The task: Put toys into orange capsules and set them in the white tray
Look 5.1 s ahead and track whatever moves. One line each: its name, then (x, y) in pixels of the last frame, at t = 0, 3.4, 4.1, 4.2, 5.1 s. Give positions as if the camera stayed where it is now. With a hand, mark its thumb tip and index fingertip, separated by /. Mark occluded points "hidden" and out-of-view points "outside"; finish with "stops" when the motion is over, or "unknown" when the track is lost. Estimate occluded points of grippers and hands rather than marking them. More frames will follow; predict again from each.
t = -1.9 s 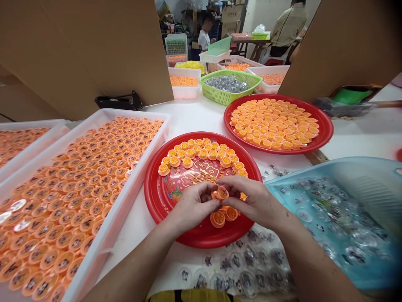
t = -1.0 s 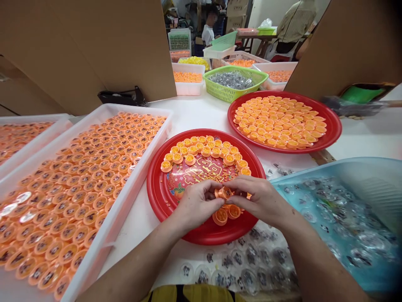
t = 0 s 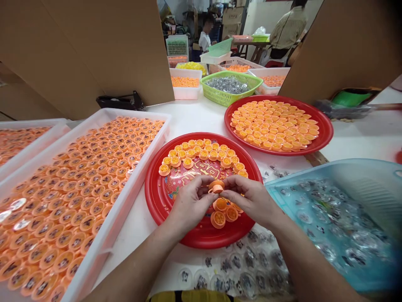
orange capsule: hidden hidden (198, 171) (201, 172) (203, 184)
right hand: (224, 191)/(221, 189) (228, 187)/(224, 184) (289, 163)/(285, 163) (291, 175)/(286, 177) (269, 208)/(267, 214)

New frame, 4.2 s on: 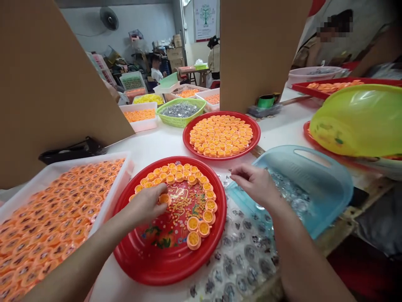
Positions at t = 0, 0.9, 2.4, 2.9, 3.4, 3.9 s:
orange capsule: (165, 200) (167, 212) (174, 223) (173, 219) stops
left hand: (166, 202)/(167, 200) (171, 217)/(169, 205) (180, 231)/(179, 217) (177, 227)/(179, 215) (173, 228)/(178, 213) (174, 217)/(174, 208)
right hand: (232, 177)/(231, 179) (233, 209)/(233, 215) (179, 223)/(166, 222) (177, 222)/(171, 215) (177, 220)/(172, 213) (173, 221)/(170, 213)

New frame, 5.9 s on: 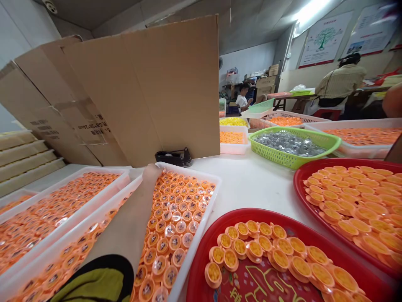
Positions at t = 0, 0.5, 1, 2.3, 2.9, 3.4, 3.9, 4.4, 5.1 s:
left hand: (162, 169)/(158, 169) (165, 170)/(162, 168) (175, 164)/(172, 162) outside outside outside outside outside outside

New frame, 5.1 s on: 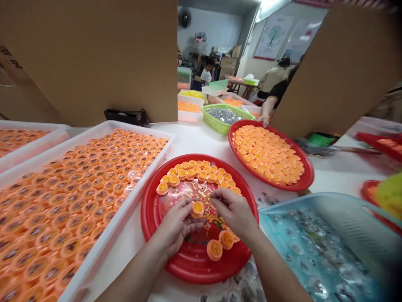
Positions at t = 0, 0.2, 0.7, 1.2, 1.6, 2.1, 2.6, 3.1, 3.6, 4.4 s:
orange capsule: (197, 209) (197, 208) (199, 209) (205, 211) (200, 210) (202, 210) (207, 218) (209, 222) (208, 214) (205, 213)
left hand: (196, 204)/(199, 201) (195, 203)/(195, 201) (198, 205)/(195, 202) (202, 207)/(201, 206) (200, 204)/(197, 204) (204, 205)/(200, 204) (207, 210)/(207, 213) (209, 212)/(207, 216) (209, 212)/(209, 204) (210, 213)/(208, 205)
right hand: (213, 200)/(210, 200) (215, 206)/(210, 207) (216, 197)/(212, 197) (212, 199)/(207, 192) (206, 213)/(201, 203) (209, 211)/(208, 199) (213, 220)/(204, 212) (217, 221)/(206, 214) (213, 218)/(208, 208) (210, 215)/(209, 215)

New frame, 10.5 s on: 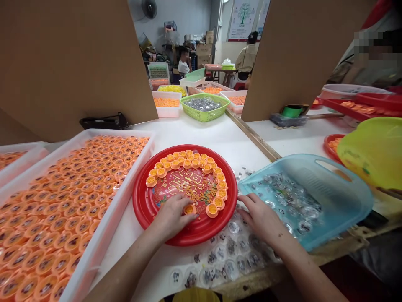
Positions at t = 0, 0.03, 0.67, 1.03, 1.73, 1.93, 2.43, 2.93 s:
orange capsule: (189, 210) (189, 208) (179, 192) (176, 189) (184, 191) (181, 191) (184, 194) (184, 190)
left hand: (194, 213)/(194, 203) (194, 210)/(193, 202) (181, 183)/(181, 185) (177, 183)/(180, 183) (182, 186)/(186, 183) (181, 185)/(184, 186) (184, 187)/(186, 190) (186, 189)/(186, 187)
right hand: (243, 207)/(238, 202) (242, 207)/(237, 201) (243, 193)/(239, 195) (178, 186)/(176, 184) (187, 194)/(182, 187) (187, 193)/(178, 185) (189, 196)/(184, 191) (190, 193)/(185, 188)

